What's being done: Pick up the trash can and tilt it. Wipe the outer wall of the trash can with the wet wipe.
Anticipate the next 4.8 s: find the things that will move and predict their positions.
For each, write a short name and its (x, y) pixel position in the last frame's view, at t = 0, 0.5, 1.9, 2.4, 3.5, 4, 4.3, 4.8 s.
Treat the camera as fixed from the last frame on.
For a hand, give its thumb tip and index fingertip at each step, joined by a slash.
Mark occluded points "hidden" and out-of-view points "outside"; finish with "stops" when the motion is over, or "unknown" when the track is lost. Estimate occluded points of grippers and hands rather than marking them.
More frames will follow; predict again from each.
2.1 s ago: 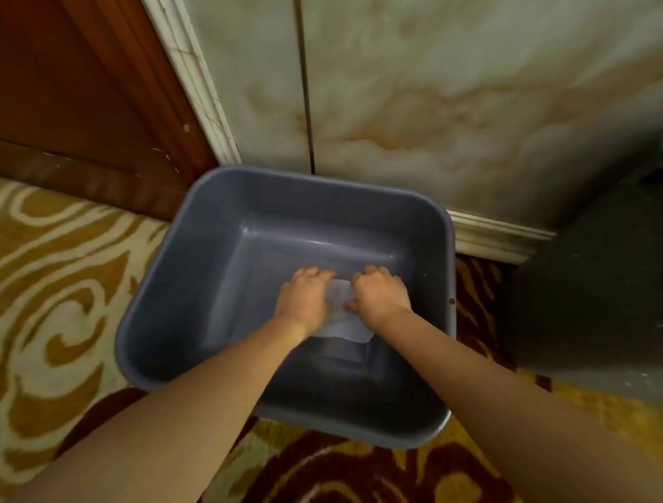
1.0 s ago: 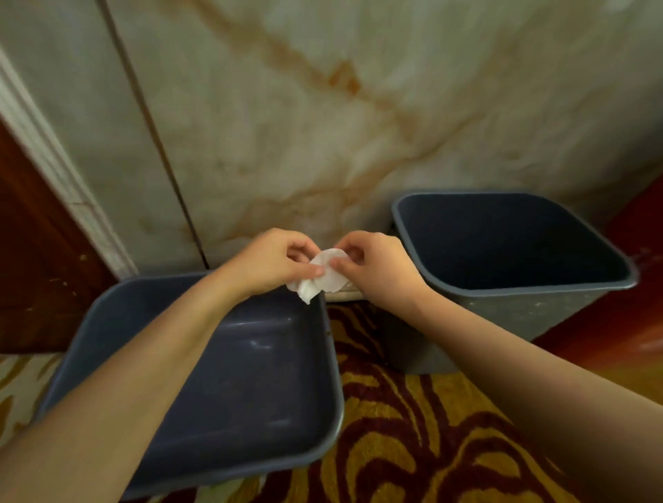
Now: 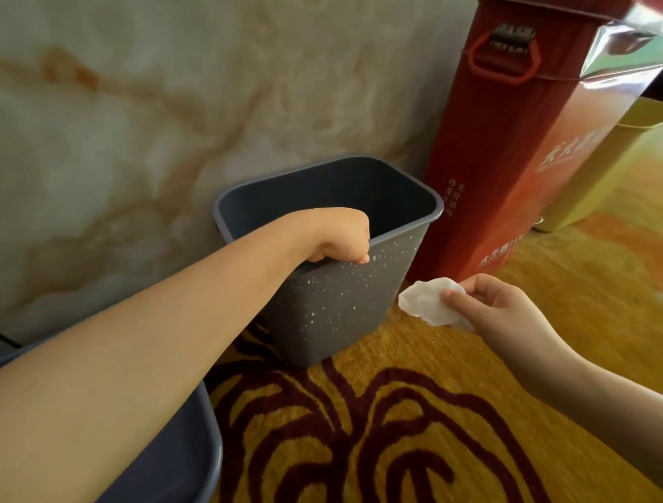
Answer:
white wet wipe: (432, 302) (440, 205) (349, 274) (459, 305) (368, 309) (449, 303) (387, 335) (448, 339)
gray plastic trash can: (329, 264) (407, 335) (389, 336) (382, 338) (402, 342) (396, 341) stops
left hand: (366, 257)/(365, 260) (359, 231)/(378, 237) (326, 286)/(343, 279) (328, 289)/(341, 282) (348, 283)/(361, 286) (353, 286)/(363, 285) (348, 285)/(359, 288) (354, 280)/(360, 279)
right hand: (440, 286)/(443, 303) (433, 199)/(439, 205) (351, 299)/(345, 284) (454, 321)/(453, 309) (381, 310)/(377, 312) (455, 312)/(449, 311) (395, 342)/(388, 341) (447, 355)/(443, 346)

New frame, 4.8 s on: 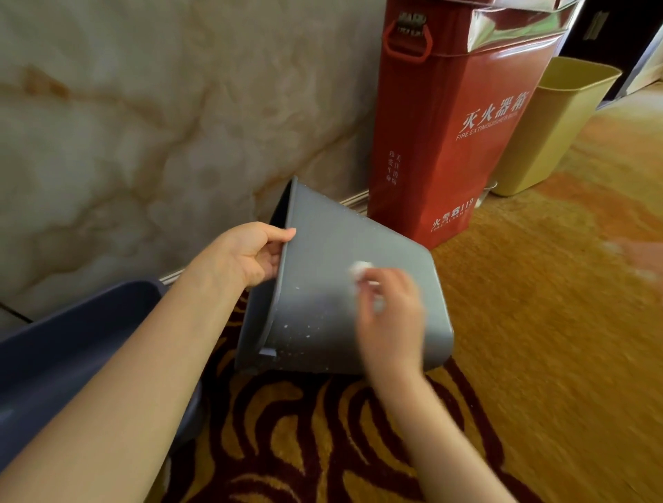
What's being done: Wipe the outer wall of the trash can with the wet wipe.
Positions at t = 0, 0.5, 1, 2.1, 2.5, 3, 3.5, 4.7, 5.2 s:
white wet wipe: (363, 274) (456, 327) (389, 325) (306, 326) (439, 338) (376, 310) (321, 165) (431, 270) (416, 264)
gray plastic trash can: (342, 288) (341, 290) (343, 290) (344, 291) (340, 293) (341, 301) (331, 270) (320, 257) (319, 257)
left hand: (296, 238)/(301, 238) (289, 242)/(296, 242) (291, 243)/(299, 242) (293, 231)/(303, 229) (279, 238)/(289, 232) (288, 212)/(295, 217) (306, 194)/(314, 190) (297, 174)/(313, 166) (289, 176)/(305, 168)
right hand: (363, 287)/(358, 279) (460, 331)/(457, 327) (385, 338)/(388, 331) (309, 342)/(309, 332) (439, 347)/(436, 342) (378, 316)/(376, 312) (330, 175)/(324, 166) (433, 272)/(435, 268) (418, 270)/(416, 263)

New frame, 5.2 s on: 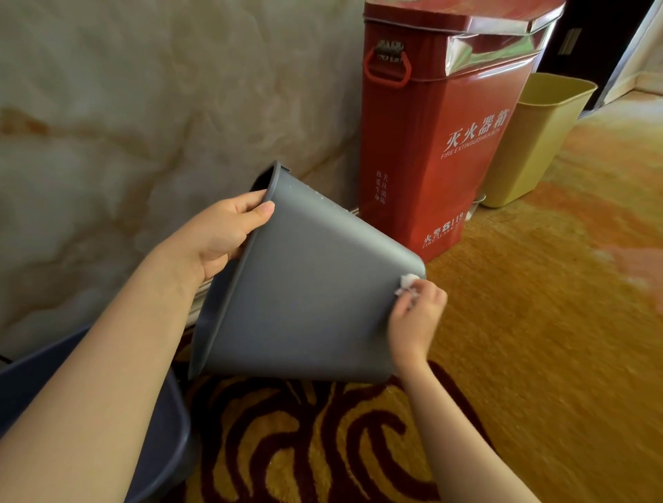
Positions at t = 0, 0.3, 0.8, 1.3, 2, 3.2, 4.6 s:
white wet wipe: (408, 285) (354, 206) (416, 268) (365, 214) (265, 204) (418, 276) (255, 241)
gray plastic trash can: (308, 285) (308, 286) (304, 287) (290, 303) (326, 268) (327, 286) (334, 297)
left hand: (274, 204)/(290, 196) (274, 208)/(293, 200) (268, 211)/(289, 203) (256, 173)/(273, 211) (268, 224)/(293, 224) (249, 234)/(270, 231) (243, 264)/(264, 257)
right hand: (410, 291)/(408, 284) (360, 221)/(354, 210) (421, 273)/(418, 268) (379, 220)/(369, 212) (274, 206)/(268, 198) (427, 287)/(421, 267) (274, 255)/(263, 239)

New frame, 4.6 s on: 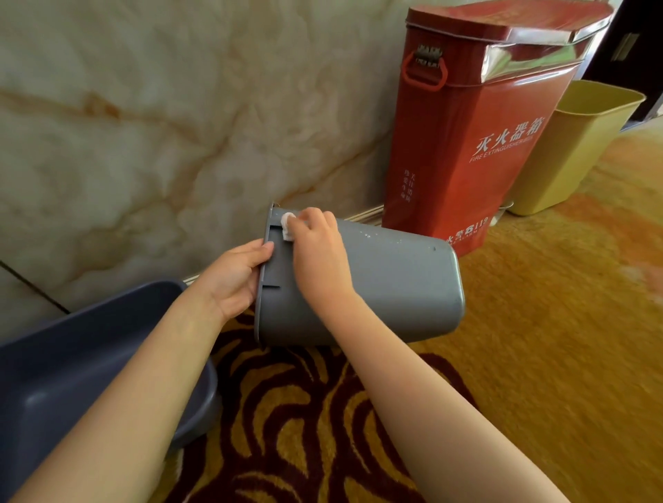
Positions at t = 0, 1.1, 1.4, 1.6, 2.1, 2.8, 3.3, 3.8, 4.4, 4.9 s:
white wet wipe: (288, 225) (363, 276) (482, 280) (369, 262) (461, 277) (308, 228) (371, 242) (377, 246) (393, 256) (301, 296)
gray plastic trash can: (354, 282) (350, 281) (349, 282) (352, 279) (351, 282) (336, 283) (336, 299) stops
left hand: (276, 245)/(295, 240) (272, 241)/(289, 237) (269, 242)/(286, 237) (272, 236)/(289, 231) (280, 238)/(293, 231) (272, 200)/(307, 224) (274, 232)/(293, 244) (284, 247)/(300, 249) (282, 256)/(297, 258) (279, 246)/(295, 246)
right hand: (304, 239)/(295, 224) (367, 288)/(366, 274) (483, 286)/(481, 282) (374, 273)/(374, 261) (470, 282)/(469, 274) (316, 230)/(310, 219) (381, 244)/(373, 245) (388, 250)/(382, 252) (398, 253)/(394, 253) (311, 303)/(303, 293)

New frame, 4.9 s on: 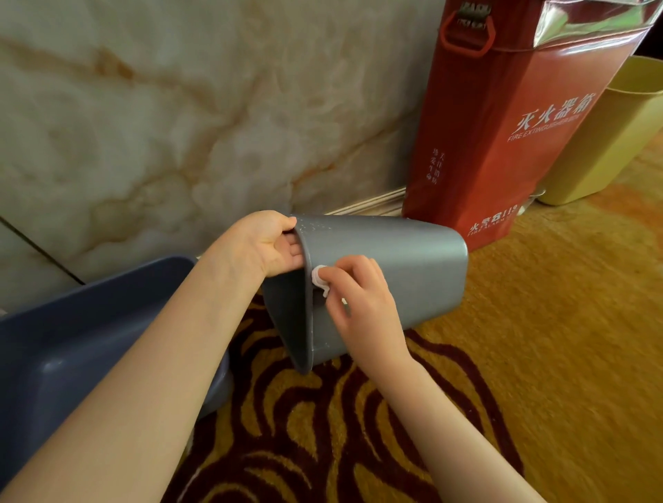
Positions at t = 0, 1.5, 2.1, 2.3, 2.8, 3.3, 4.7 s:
white wet wipe: (320, 278) (349, 266) (316, 297) (346, 300) (360, 301) (325, 302) (308, 261)
left hand: (298, 224)/(314, 224) (307, 224)/(322, 228) (299, 237)/(314, 238) (301, 235)/(316, 235) (300, 237)/(315, 241) (306, 237)/(320, 238) (302, 246)/(315, 252)
right hand: (330, 285)/(323, 274) (355, 271)/(348, 263) (331, 309)/(323, 303) (355, 308)/(349, 299) (369, 308)/(363, 300) (334, 310)/(327, 302) (315, 270)/(308, 262)

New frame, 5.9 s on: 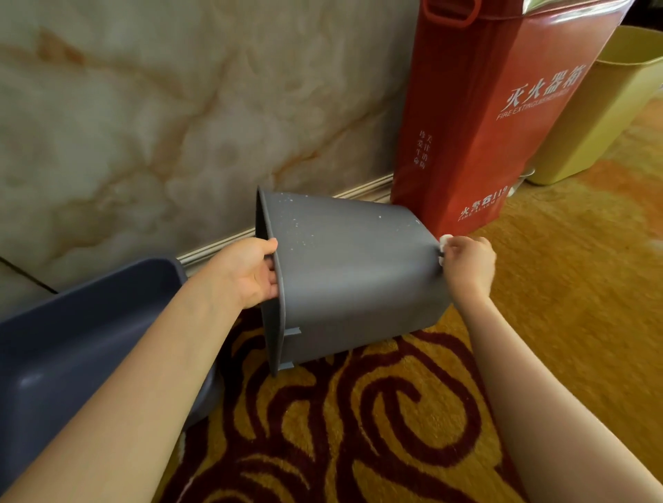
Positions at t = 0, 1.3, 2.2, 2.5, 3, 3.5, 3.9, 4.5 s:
white wet wipe: (445, 246) (400, 273) (455, 242) (304, 236) (427, 247) (300, 225) (453, 249) (325, 153)
gray plastic trash can: (352, 275) (343, 278) (344, 269) (351, 271) (356, 277) (366, 279) (360, 278) (353, 256)
left hand: (280, 245)/(295, 244) (266, 242)/(278, 234) (274, 234)/(285, 231) (283, 199)/(310, 218) (291, 227)/(303, 223) (304, 229)/(322, 206) (305, 237)/(321, 206) (310, 240)/(325, 200)
right hand: (454, 244)/(449, 242) (402, 277)/(396, 276) (460, 242)/(457, 239) (312, 232)/(306, 226) (436, 250)/(431, 247) (307, 224)/(302, 218) (464, 249)/(456, 249) (337, 162)/(331, 151)

